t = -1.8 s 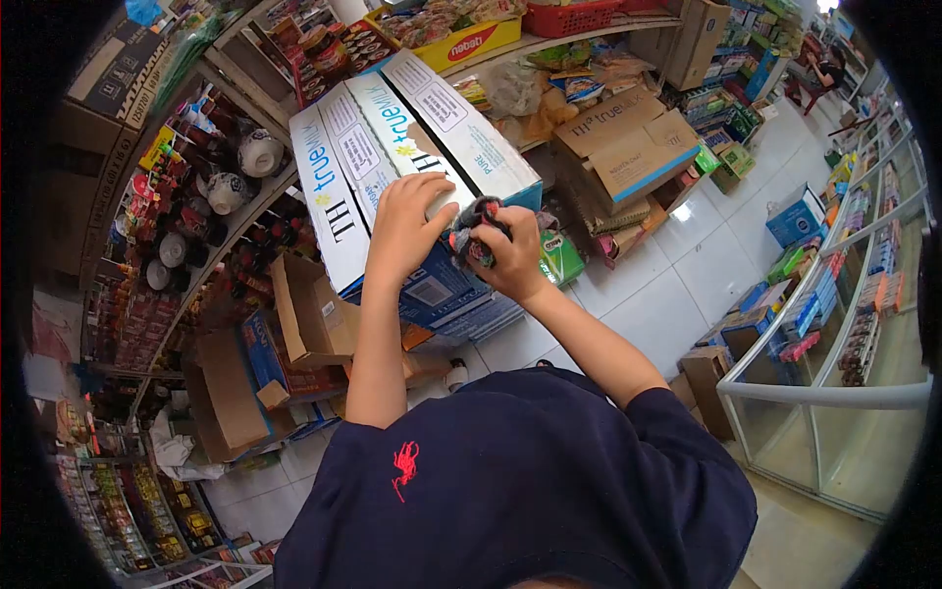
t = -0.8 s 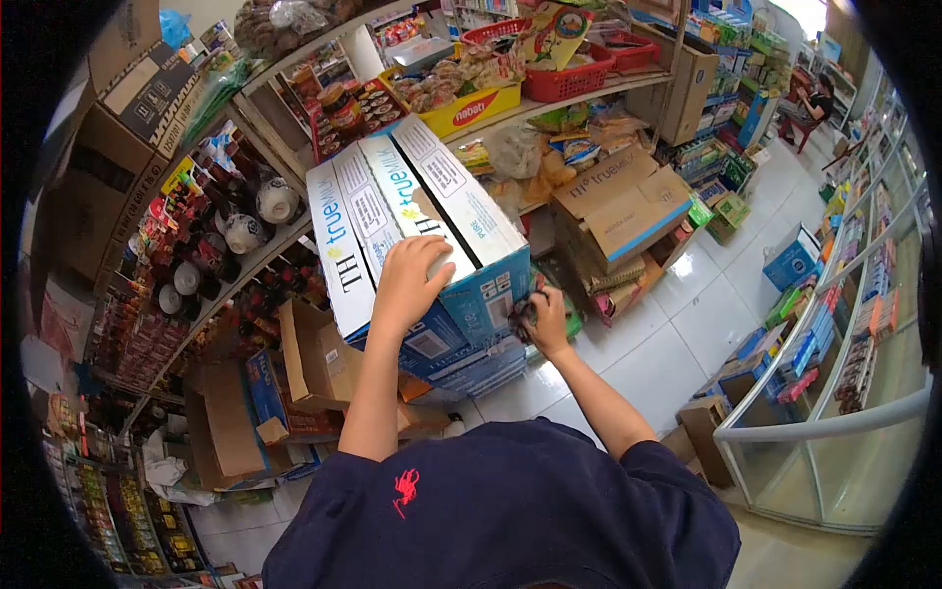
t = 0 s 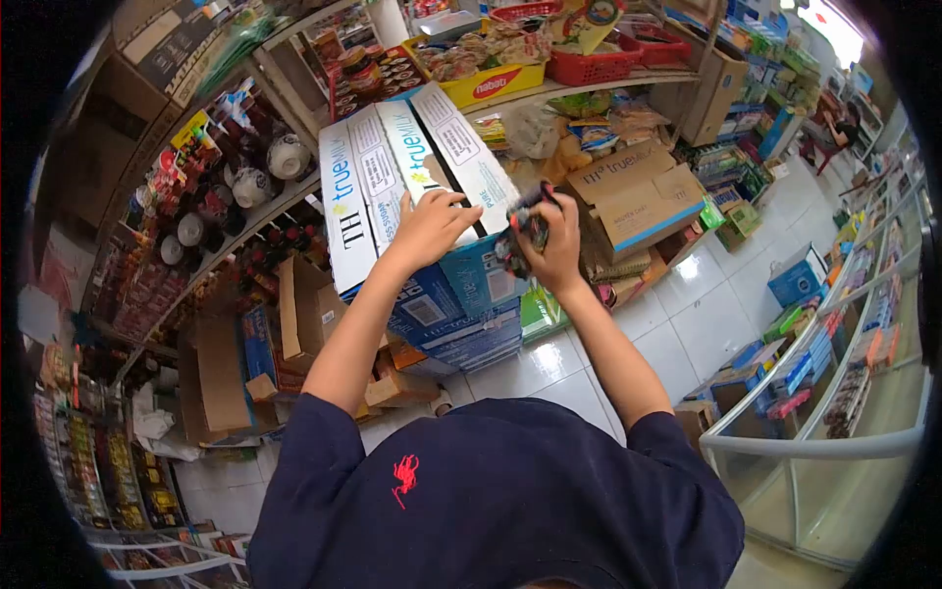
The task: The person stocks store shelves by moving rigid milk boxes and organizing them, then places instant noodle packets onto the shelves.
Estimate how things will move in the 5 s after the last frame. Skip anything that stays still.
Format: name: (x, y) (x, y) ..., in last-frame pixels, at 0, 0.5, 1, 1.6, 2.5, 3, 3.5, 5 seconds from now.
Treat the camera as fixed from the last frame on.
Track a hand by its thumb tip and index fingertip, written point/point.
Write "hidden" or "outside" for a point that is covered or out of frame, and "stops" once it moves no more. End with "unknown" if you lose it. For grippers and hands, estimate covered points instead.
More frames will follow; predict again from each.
dark multicolored patterned cloth: (527, 233) (490, 204) (456, 136) (430, 108) (484, 170) (491, 174) (312, 220) (364, 136)
left hand: (475, 221)/(472, 216) (468, 200)/(467, 205) (469, 198)/(468, 207) (470, 202)/(465, 210) (475, 208)/(466, 213) (457, 191)/(447, 160) (306, 224)/(269, 220) (393, 117)/(383, 98)
right hand: (518, 232)/(533, 208) (485, 202)/(479, 178) (445, 131)/(443, 110) (424, 108)/(419, 86) (478, 175)/(468, 156) (488, 178)/(485, 142) (459, 230)/(443, 175) (465, 239)/(447, 147)

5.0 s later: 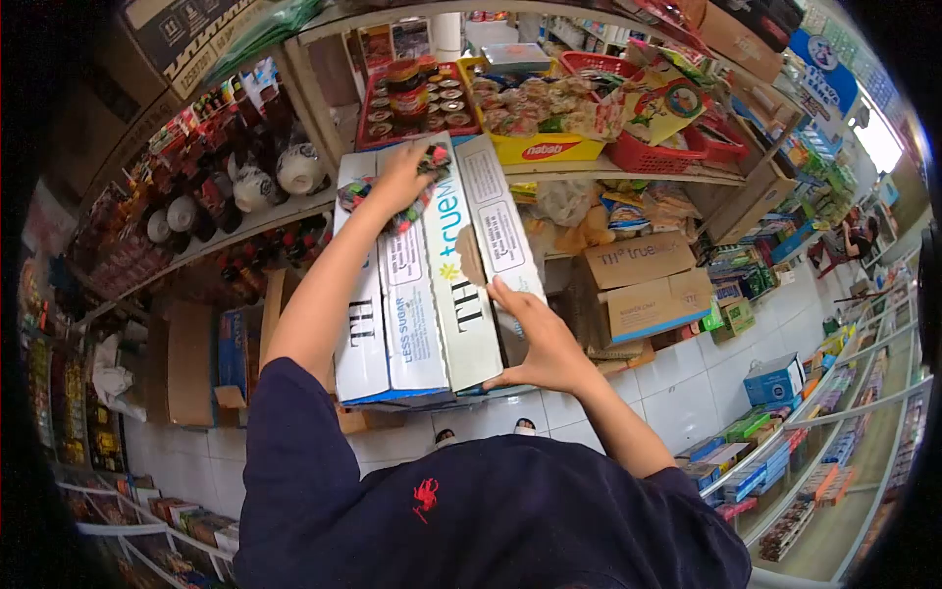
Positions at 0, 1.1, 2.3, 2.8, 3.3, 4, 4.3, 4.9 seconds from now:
dark multicolored patterned cloth: (395, 188) (406, 315) (413, 196) (432, 366) (408, 217) (392, 213) (416, 340) (427, 332)
left hand: (434, 176)/(428, 146) (453, 338)/(456, 294) (459, 183)/(451, 162) (474, 394)/(485, 357) (448, 200)/(440, 177) (432, 197)/(424, 175) (447, 357)/(452, 322) (460, 336)/(466, 305)

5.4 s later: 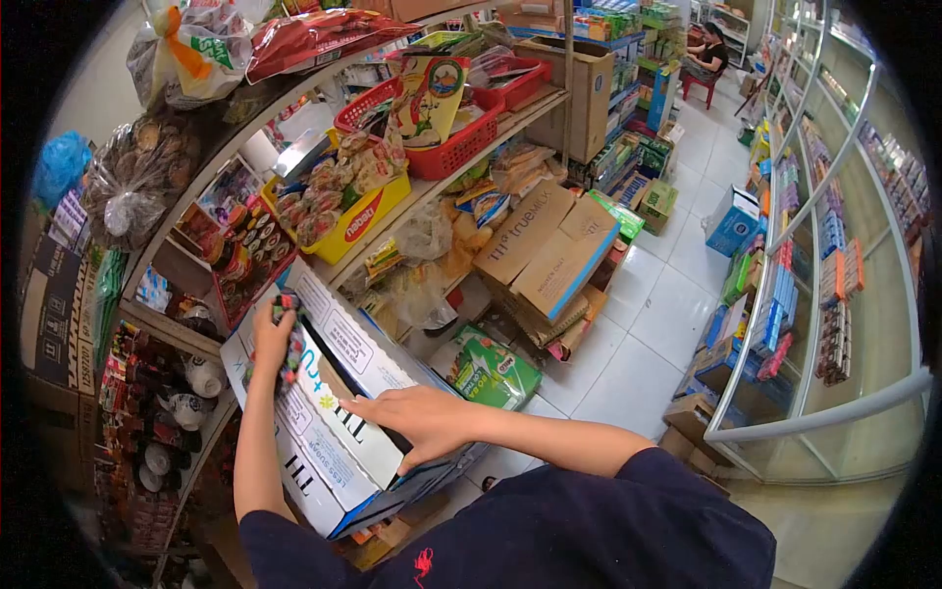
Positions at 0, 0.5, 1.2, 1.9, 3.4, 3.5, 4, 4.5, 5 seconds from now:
dark multicolored patterned cloth: (280, 339) (278, 347) (332, 470) (266, 339) (243, 357) (243, 355) (260, 384) (266, 388) (276, 390)
left hand: (291, 312)/(280, 301) (299, 318)/(286, 305) (366, 445)/(350, 419) (280, 302)/(263, 288) (353, 500)/(333, 491) (346, 499)/(330, 491) outside/(602, 584) (634, 533)/(634, 514) (649, 544)/(655, 510)
right hand: (409, 470)/(347, 399) (410, 468)/(349, 400) (405, 471)/(343, 406) (405, 468)/(340, 405) (252, 348)/(229, 342) (253, 344)/(233, 338) (276, 377)/(251, 369) (281, 382)/(254, 372) (290, 387)/(263, 370)

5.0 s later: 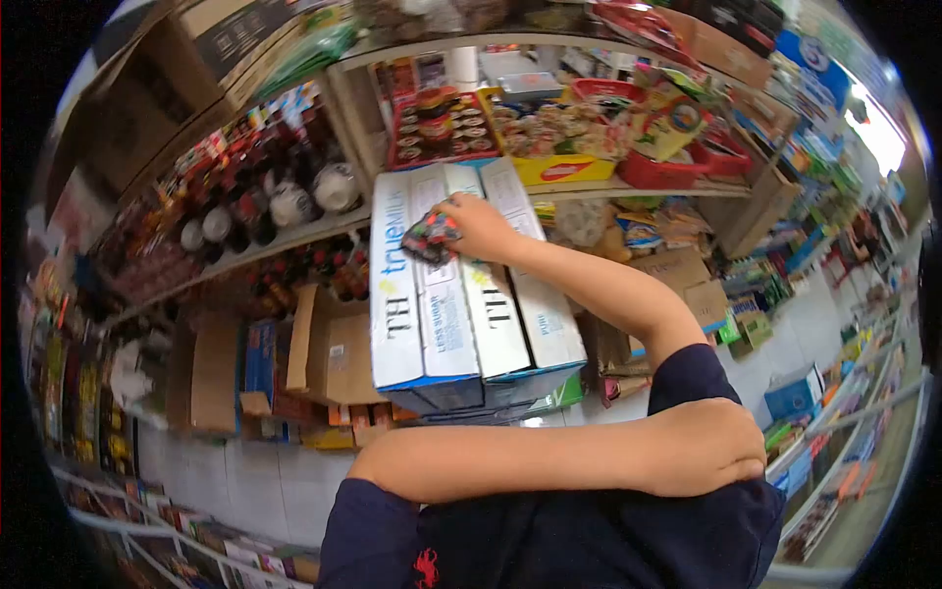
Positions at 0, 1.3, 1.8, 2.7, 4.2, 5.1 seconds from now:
dark multicolored patterned cloth: (433, 236) (402, 210) (396, 280) (376, 255) (440, 397) (321, 426)
left hand: (746, 489)/(748, 472) (394, 371)/(394, 362) (394, 376)/(373, 360) (400, 375)/(349, 354) (444, 324)/(444, 295) (308, 419)/(326, 383)
right hand: (448, 242)/(437, 212) (399, 222)/(381, 204) (389, 300)/(373, 282) (369, 278)/(378, 253) (439, 424)/(427, 421) (317, 438)/(307, 394)

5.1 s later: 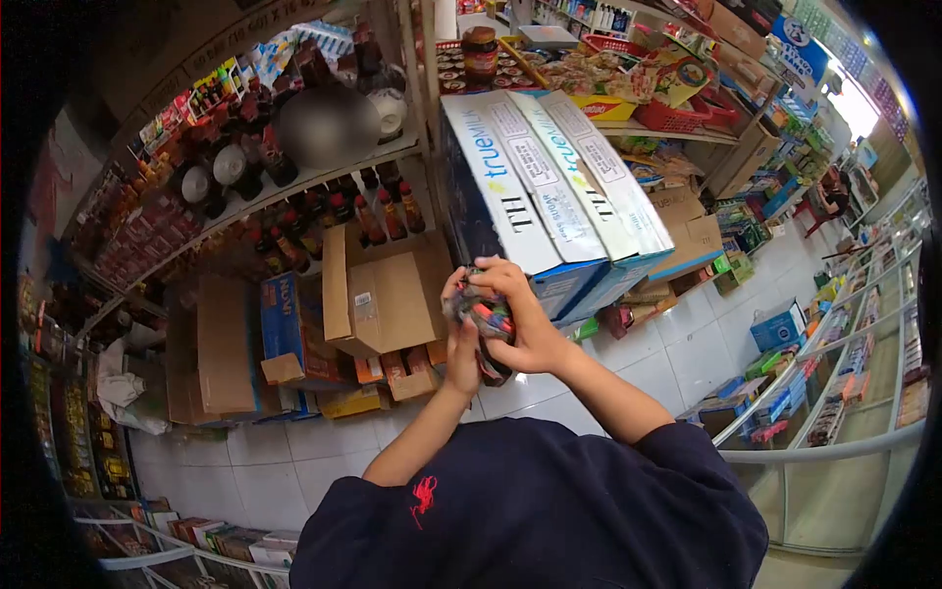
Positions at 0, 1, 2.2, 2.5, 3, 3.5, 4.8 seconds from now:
dark multicolored patterned cloth: (483, 324) (493, 253) (448, 135) (438, 137) (484, 279) (484, 299) (439, 186)
left hand: (468, 318)/(472, 277) (495, 255)/(475, 232) (447, 135)/(442, 123) (437, 135)/(435, 132) (487, 275)/(477, 261) (497, 291)/(484, 269) (447, 179)/(449, 172)
right hand: (477, 340)/(472, 282) (530, 249)/(526, 242) (528, 254)/(528, 244) stops

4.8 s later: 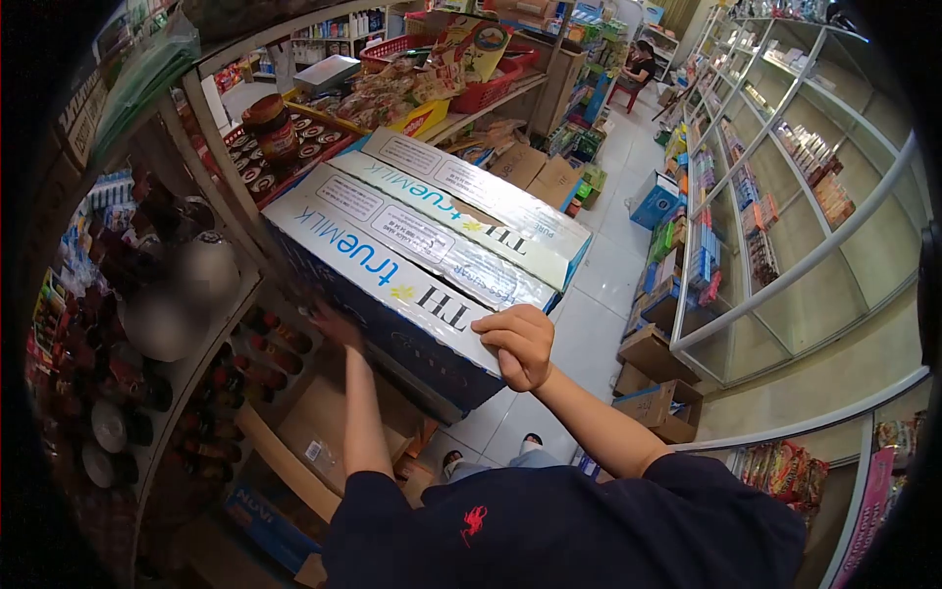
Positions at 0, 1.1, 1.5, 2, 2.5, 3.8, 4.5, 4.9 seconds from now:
dark multicolored patterned cloth: (312, 306) (471, 448) (439, 361) (600, 186) (519, 236) (412, 209) (402, 137) (405, 140)
left hand: (316, 295)/(311, 284) (476, 443)/(463, 429) (459, 378)/(380, 343) (618, 218)/(578, 180) (561, 222)/(520, 203) (570, 235)/(512, 208) (566, 240)/(513, 202) (569, 232)/(514, 200)
right hand: (500, 351)/(492, 341) (502, 351)/(496, 343) (559, 383)/(536, 303) (603, 219)/(609, 172) (529, 247)/(509, 235) (412, 203)/(400, 208) (417, 142)/(397, 132) (420, 143)/(399, 139)

